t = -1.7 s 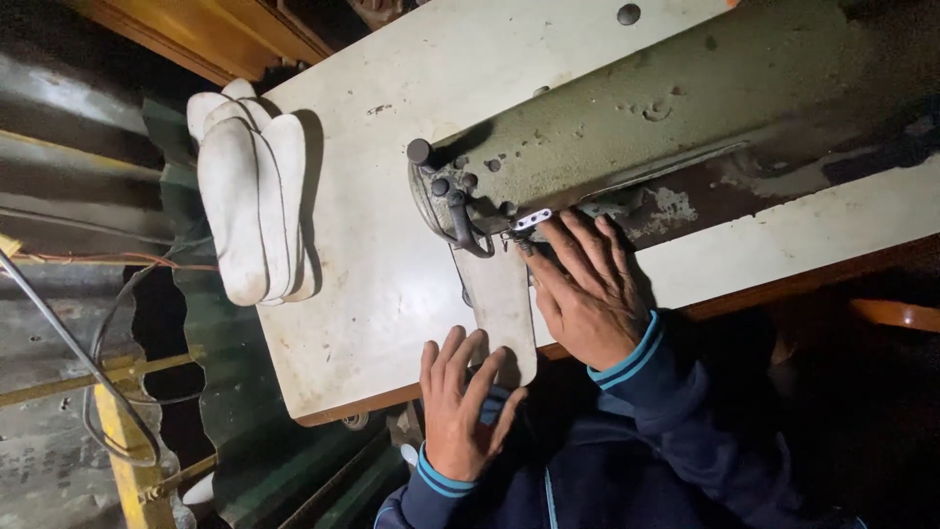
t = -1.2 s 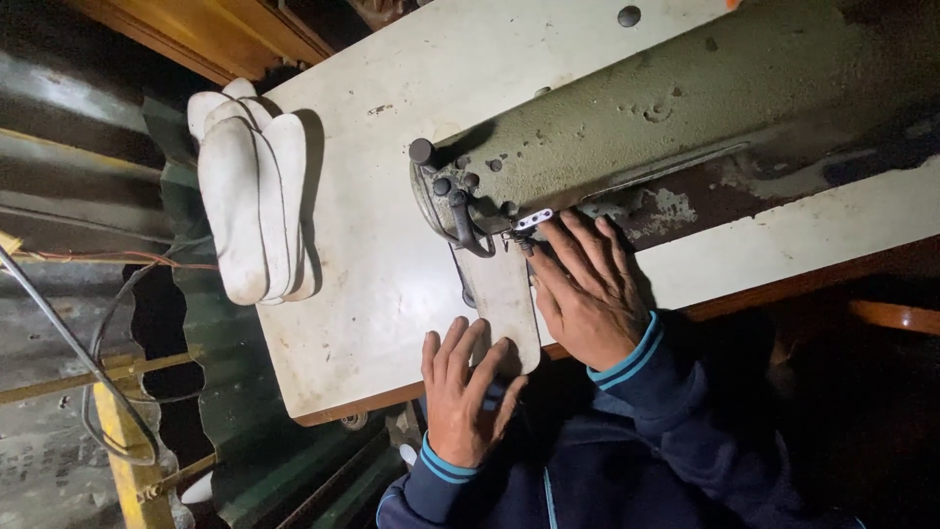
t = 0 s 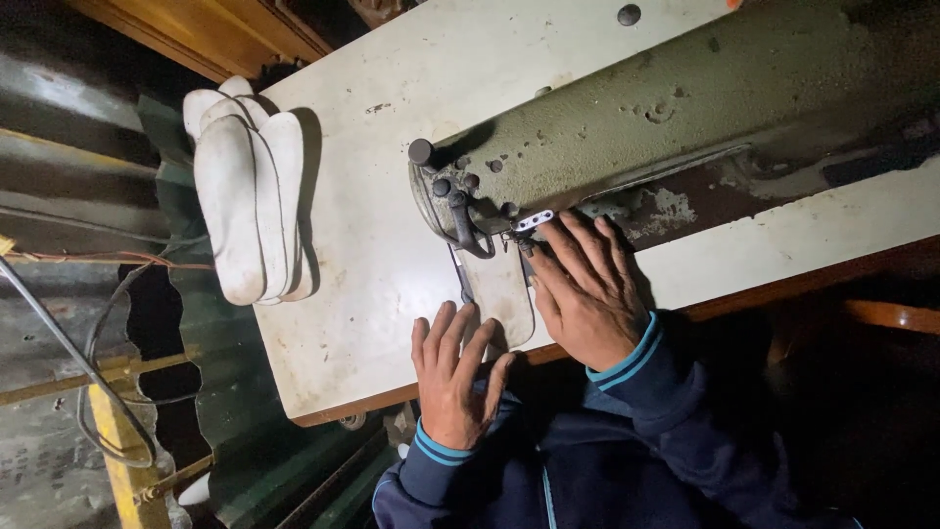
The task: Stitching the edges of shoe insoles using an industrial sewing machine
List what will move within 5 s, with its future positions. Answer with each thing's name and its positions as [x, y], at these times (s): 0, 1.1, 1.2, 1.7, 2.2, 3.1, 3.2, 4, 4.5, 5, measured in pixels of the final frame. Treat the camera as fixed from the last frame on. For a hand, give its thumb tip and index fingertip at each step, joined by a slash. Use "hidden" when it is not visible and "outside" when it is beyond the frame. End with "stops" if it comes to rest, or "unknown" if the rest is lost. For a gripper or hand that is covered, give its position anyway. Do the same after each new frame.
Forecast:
white shoe insole: [496, 279] [496, 271] [496, 271] [496, 266] [495, 261] [430, 128] [429, 126] [413, 254] [470, 276] [504, 280]
left hand: [509, 354]/[492, 324] [504, 319]/[484, 292] [502, 315]/[484, 288] [499, 304]/[482, 278] [497, 293]/[479, 265] [489, 274]/[443, 203] [490, 280]/[451, 202] [491, 300]/[467, 265] [527, 335]/[513, 304] [551, 357]/[541, 324]

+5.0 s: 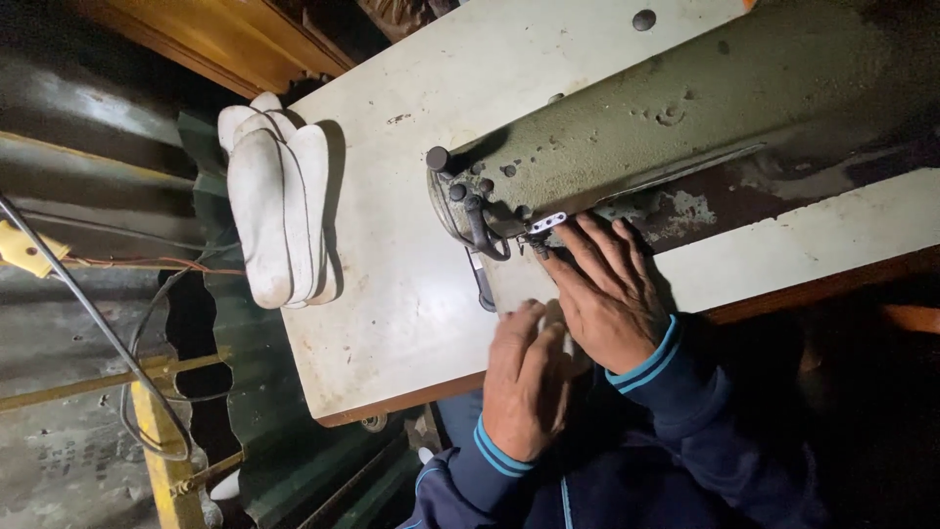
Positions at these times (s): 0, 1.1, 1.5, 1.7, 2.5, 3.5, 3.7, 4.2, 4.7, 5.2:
white shoe insole: [520, 285] [524, 285] [520, 282] [517, 279] [511, 275] [506, 266] [504, 264] [495, 252] [450, 129] [413, 161]
left hand: [568, 361]/[557, 328] [561, 354]/[521, 312] [541, 346]/[509, 307] [532, 342]/[504, 303] [516, 323]/[490, 279] [504, 300]/[478, 253] [502, 294]/[476, 248] [499, 278]/[475, 239] [509, 268]/[464, 222] [511, 274]/[472, 251]

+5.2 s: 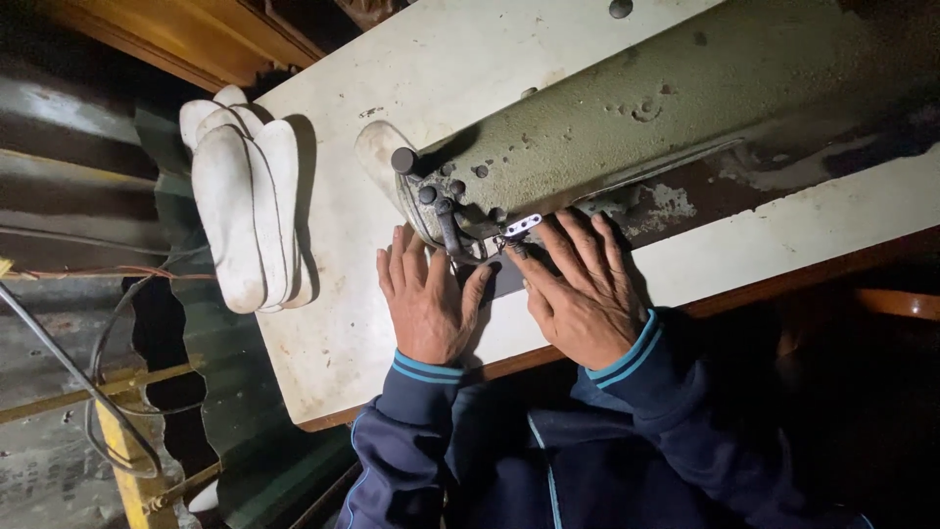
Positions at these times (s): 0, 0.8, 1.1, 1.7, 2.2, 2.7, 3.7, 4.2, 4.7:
white shoe insole: [386, 159] [420, 289] [439, 280] [469, 284] [476, 290] [481, 287] [487, 284] stops
left hand: [492, 272]/[452, 250] [516, 302]/[488, 271] [502, 306]/[482, 274] [484, 363]/[461, 331] [500, 389]/[483, 354] [504, 380]/[493, 355] [519, 354]/[504, 333] [514, 341]/[495, 316] [505, 326]/[482, 292]

